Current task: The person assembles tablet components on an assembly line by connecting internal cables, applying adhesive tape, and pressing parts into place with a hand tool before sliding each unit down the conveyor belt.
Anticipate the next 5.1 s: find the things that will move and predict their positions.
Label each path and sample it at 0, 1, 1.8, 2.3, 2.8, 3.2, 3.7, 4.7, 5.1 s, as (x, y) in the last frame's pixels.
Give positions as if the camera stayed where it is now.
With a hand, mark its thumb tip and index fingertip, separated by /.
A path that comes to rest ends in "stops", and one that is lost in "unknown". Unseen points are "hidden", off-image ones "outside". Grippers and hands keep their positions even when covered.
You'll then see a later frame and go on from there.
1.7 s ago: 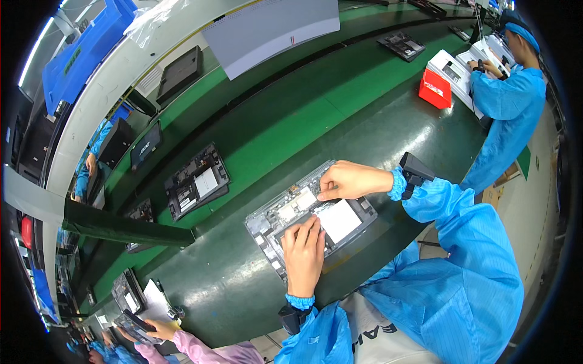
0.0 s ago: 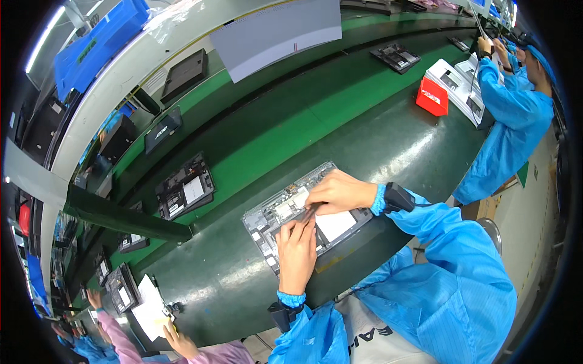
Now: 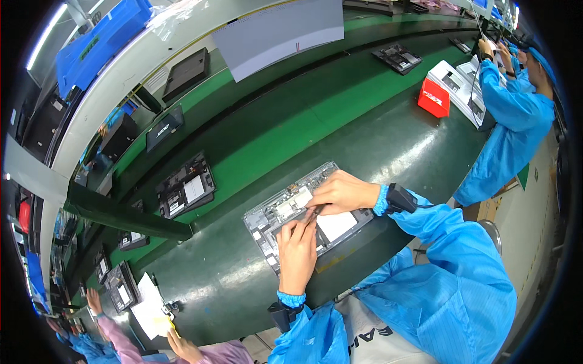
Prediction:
black tweezers: (312, 213) (370, 269) (378, 257) (381, 204) (353, 203) (372, 189) (382, 238) (412, 153) (339, 139)
open tablet with exposed battery: (307, 219) (316, 214) (316, 214) (316, 214) (315, 209) (317, 209) (323, 209) stops
small piece of yellow tape: hidden hidden hidden (346, 223) (323, 225) (325, 223) (327, 222) (327, 222) hidden
left hand: (314, 232)/(313, 219) (352, 282)/(352, 271) (345, 258)/(350, 242) (333, 256)/(335, 237) (333, 248)/(330, 227) (340, 241)/(337, 223) (346, 259)/(351, 247) (361, 237)/(362, 223) (353, 194)/(349, 178)
right hand: (321, 212)/(309, 205) (361, 278)/(358, 272) (369, 259)/(369, 253) (375, 213)/(371, 204) (350, 214)/(344, 206) (361, 198)/(360, 191) (376, 244)/(375, 239) (405, 163)/(403, 155) (340, 139)/(331, 116)

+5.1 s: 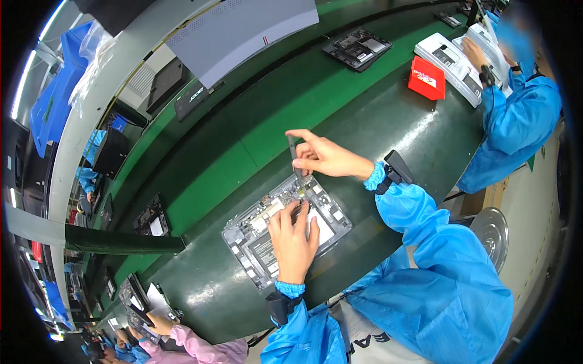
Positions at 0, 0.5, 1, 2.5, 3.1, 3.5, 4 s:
black tweezers: (295, 160) (284, 168) (327, 158) hidden (306, 214) (291, 221) (277, 212)
open tablet with exposed battery: (287, 229) (287, 229) (284, 228) (222, 132) stops
left hand: (312, 221)/(307, 204) (310, 224)/(309, 207) (301, 209)/(283, 194) (294, 235)/(286, 223) (288, 239)/(284, 226) (287, 239)/(280, 225) (285, 240)/(279, 225)
right hand: (295, 162)/(286, 132) (288, 179)/(275, 146) (315, 165)/(314, 154) (300, 74)/(301, 82) (315, 217)/(311, 205) (297, 224)/(289, 214) (293, 213)/(289, 206)

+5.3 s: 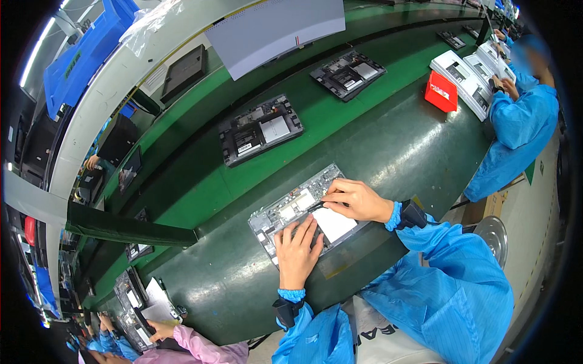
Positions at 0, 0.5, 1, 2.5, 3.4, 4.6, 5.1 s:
black tweezers: (315, 206) (321, 199) (328, 192) (319, 191) (323, 220) (365, 264) (370, 273)
left hand: (319, 237)/(314, 222) (317, 234)/(312, 221) (314, 233)/(313, 220) (312, 233)/(311, 219) (311, 235)/(312, 220) (335, 270)/(336, 261) (335, 267)/(335, 259)
right hand: (328, 207)/(327, 200) (327, 203)/(332, 197) (317, 200)/(326, 196) (309, 200)/(314, 186) (328, 213)/(310, 208) (356, 271)/(356, 264) (356, 276)/(355, 268)

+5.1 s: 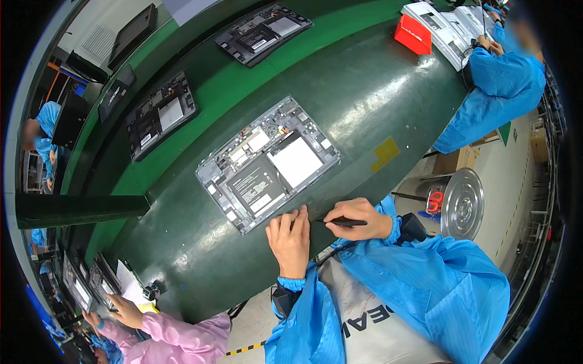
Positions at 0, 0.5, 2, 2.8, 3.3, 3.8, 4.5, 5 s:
black tweezers: (345, 222) (328, 159) (344, 208) (385, 158) (288, 78) (286, 86) (340, 116) (355, 77)
open tablet with exposed battery: (268, 165) (268, 165) (268, 165) (268, 165) (268, 165) (268, 165) (286, 150) (287, 111)
left hand: (305, 217)/(303, 208) (286, 203)/(284, 184) (307, 224)/(309, 209) (306, 216)/(310, 200) (306, 144)/(307, 127) (309, 143)/(310, 127) (255, 176)/(225, 167) (237, 155)/(213, 137)
right hand: (330, 226)/(328, 217) (319, 171)/(317, 160) (335, 218)/(334, 210) (368, 172)/(368, 157) (290, 89)/(282, 59) (291, 98)/(280, 65) (334, 121)/(334, 115) (342, 82)/(336, 77)

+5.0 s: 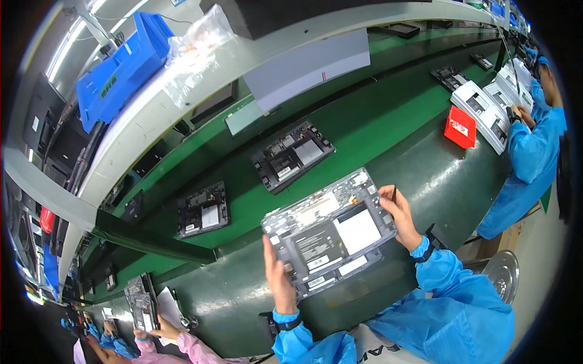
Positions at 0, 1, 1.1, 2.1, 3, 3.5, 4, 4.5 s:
black tweezers: (394, 195) hidden hidden (354, 236) (340, 235) stops
open tablet with exposed battery: (328, 227) (339, 134) stops
open tablet with exposed battery: (292, 157) (285, 161) (291, 163) (337, 244) stops
left hand: (281, 261)/(266, 238) (253, 174)/(256, 175) (253, 178)/(256, 179) (336, 262)/(337, 248) stops
right hand: (380, 201)/(377, 193) (321, 146)/(327, 142) (319, 144)/(325, 143) (364, 235)/(369, 230) (346, 240)/(351, 230) stops

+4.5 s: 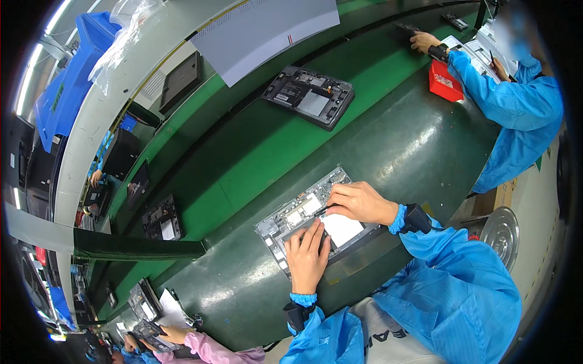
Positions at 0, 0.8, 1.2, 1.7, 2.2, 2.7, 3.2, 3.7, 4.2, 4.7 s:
black tweezers: (322, 211) (333, 193) (334, 193) (333, 192) (333, 192) (326, 194) (315, 197) (325, 221) (328, 215) (366, 309)
right hand: (330, 213)/(333, 204) (324, 203)/(336, 197) (325, 205)/(338, 198) (324, 204)/(335, 197) (324, 204)/(333, 198) (318, 206)/(322, 188) (318, 209)/(321, 193) (334, 220)/(316, 209) (334, 223)/(324, 204) (373, 314)/(368, 309)

